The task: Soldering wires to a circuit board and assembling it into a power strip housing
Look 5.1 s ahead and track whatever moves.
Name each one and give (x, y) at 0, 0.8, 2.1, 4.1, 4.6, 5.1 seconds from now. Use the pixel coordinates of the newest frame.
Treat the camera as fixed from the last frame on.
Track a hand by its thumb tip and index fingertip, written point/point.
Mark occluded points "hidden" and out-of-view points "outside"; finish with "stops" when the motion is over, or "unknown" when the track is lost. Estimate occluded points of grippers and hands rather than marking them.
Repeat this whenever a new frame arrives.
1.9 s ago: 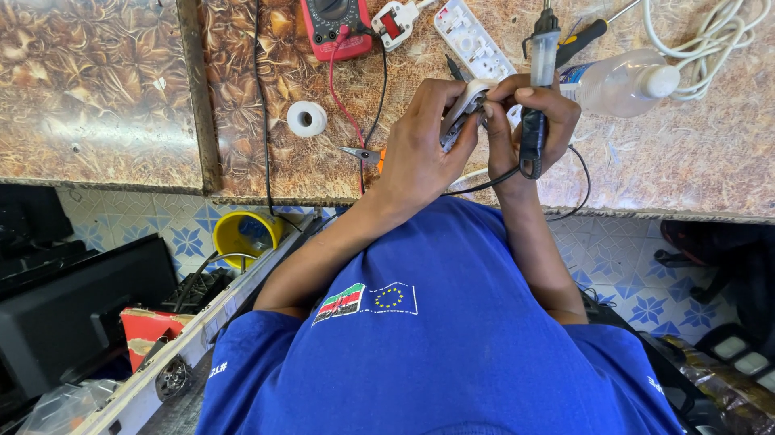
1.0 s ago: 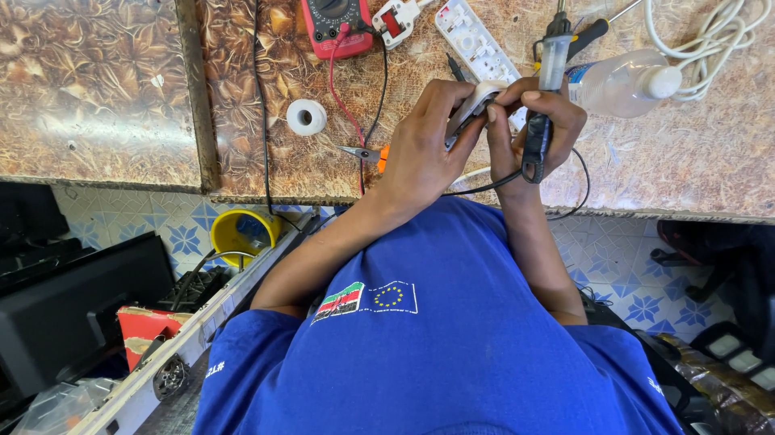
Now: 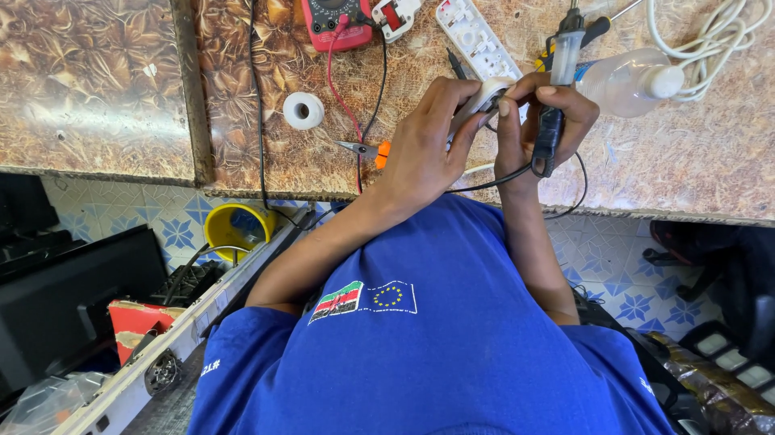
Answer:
soldering iron: (561, 82) (560, 82) (555, 80) hidden outside outside
open white power strip housing with metal contacts: (481, 104) (486, 102) (463, 90) (405, 92) (405, 92) (419, 99)
left hand: (483, 116)/(478, 93) (490, 115)/(476, 101) (472, 89)/(459, 63) outside outside (427, 99)/(413, 78)
right hand: (507, 100)/(545, 96) (506, 99)/(546, 98) (509, 105)/(545, 90) (510, 153)/(514, 116) (471, 153)/(463, 127) (437, 139)/(440, 87)

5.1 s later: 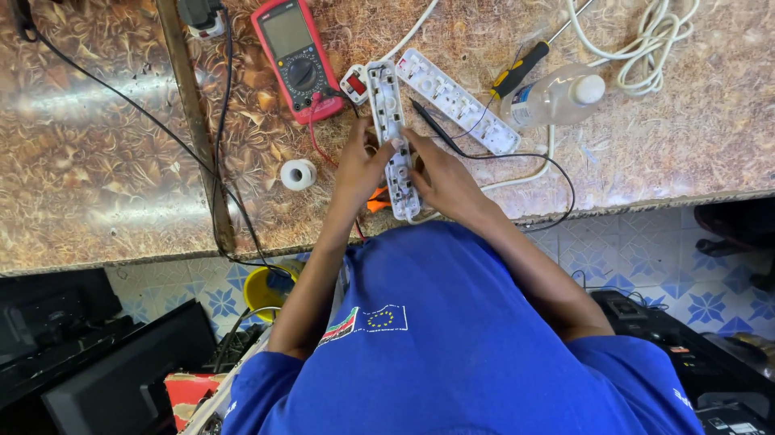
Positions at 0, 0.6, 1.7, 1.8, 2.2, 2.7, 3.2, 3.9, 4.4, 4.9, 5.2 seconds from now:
open white power strip housing with metal contacts: (394, 140) (389, 186) (390, 223) (394, 226) (396, 224) (395, 222) (401, 225) (400, 218) (389, 214) stops
left hand: (395, 139)/(381, 124) (407, 199)/(402, 165) (323, 231)/(383, 172) (327, 235)/(387, 177) (362, 249)/(408, 190) (380, 253)/(416, 192) (386, 253)/(424, 197) (378, 243)/(400, 170) (347, 221)/(386, 170) (353, 212)/(396, 170) (348, 210)/(389, 166)
right hand: (412, 170)/(403, 127) (437, 122)/(442, 110) (426, 120)/(419, 120) (417, 126)/(412, 125) (406, 239)/(400, 223) (396, 236)/(389, 228) (403, 239)/(392, 228) (392, 239)/(384, 223) (382, 246)/(385, 231) (390, 233)/(396, 221) (387, 233)/(392, 223)

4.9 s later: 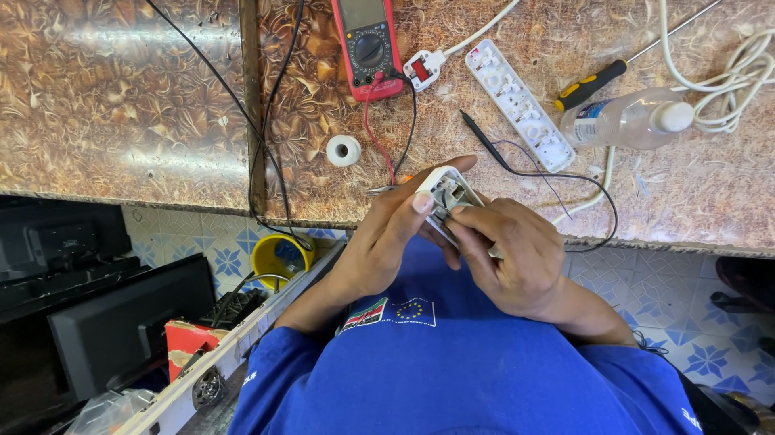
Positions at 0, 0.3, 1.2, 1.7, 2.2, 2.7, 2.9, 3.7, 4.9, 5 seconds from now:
open white power strip housing with metal contacts: (451, 203) (449, 201) (446, 199) (450, 212) (453, 218) (463, 230) (467, 231) (461, 219) (466, 232) (469, 230)
left hand: (429, 195)/(471, 162) (427, 192)/(466, 155) (427, 195)/(465, 159) (426, 192)/(462, 171) (426, 191)/(463, 175) (428, 194)/(460, 182) stops
right hand: (451, 224)/(462, 213) (448, 223)/(458, 215) (441, 231)/(444, 217) (468, 229)/(454, 212) (464, 241)/(447, 214) (465, 235)/(446, 212) (478, 236)/(452, 215) (457, 225)/(457, 211) (459, 215)/(472, 199) (469, 208)/(476, 187)

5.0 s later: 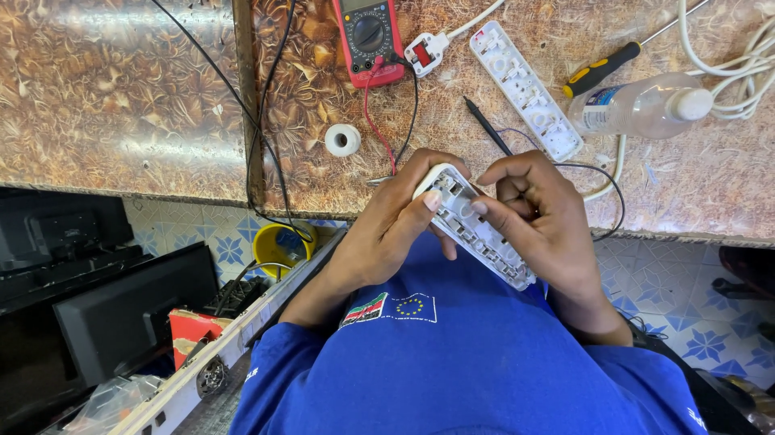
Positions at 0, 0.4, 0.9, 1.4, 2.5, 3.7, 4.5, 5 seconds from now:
open white power strip housing with metal contacts: (475, 227) (480, 228) (480, 227) (483, 225) (497, 219) (486, 212) (500, 224) (501, 228)
left hand: (439, 191)/(467, 180) (441, 189)/(469, 180) (441, 188)/(468, 180) (436, 182)/(464, 170) (439, 170)/(461, 160) (454, 174)/(475, 167) (460, 186)/(489, 161) (455, 189)/(483, 161)
right hand: (474, 203)/(482, 180) (460, 209)/(459, 176) (454, 209)/(459, 181) (456, 202)/(454, 171) (529, 204)/(490, 192) (496, 219)/(489, 202) (511, 198)/(485, 192) (498, 186)/(479, 183)

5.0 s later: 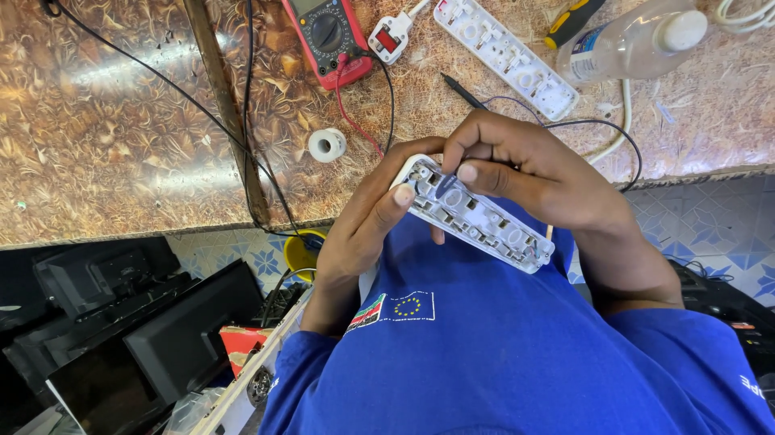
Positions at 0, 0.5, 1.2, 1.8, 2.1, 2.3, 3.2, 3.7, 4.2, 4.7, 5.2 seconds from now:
open white power strip housing with metal contacts: (472, 215) (468, 218) (473, 220) (464, 207) (455, 195) (453, 196) (450, 194) (454, 197) (458, 201) (456, 204) (462, 210)
left hand: (408, 187)/(444, 147) (405, 190)/(444, 142) (409, 197)/(432, 134) (404, 178)/(440, 133) (408, 172)/(442, 140) (407, 175)/(441, 141) (405, 174)/(441, 133) (400, 172)/(438, 129) (403, 180)/(440, 131) stops
right hand: (462, 171)/(444, 171) (455, 184)/(447, 186) (452, 170)/(445, 175) (491, 193)/(470, 181) (480, 217)/(482, 208) (479, 217)/(482, 208) (469, 234)/(469, 227) (503, 211)/(503, 200) (495, 183)/(485, 172) (442, 206)/(444, 194) (442, 196)/(450, 198)

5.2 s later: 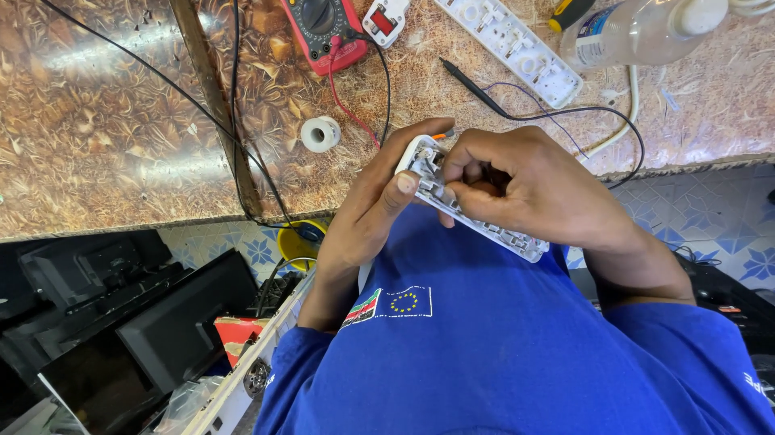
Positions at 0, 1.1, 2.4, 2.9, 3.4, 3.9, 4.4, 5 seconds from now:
open white power strip housing with metal contacts: (467, 205) (470, 200) (475, 200) (473, 199) (471, 199) (472, 199) (458, 197) (437, 185)
right hand: (446, 190)/(454, 192) (454, 203)/(461, 200) (459, 198)/(457, 202) (463, 192)/(461, 187) (456, 197)/(458, 191) (460, 198)/(460, 189) (450, 198)/(443, 184) (441, 190)/(438, 186)

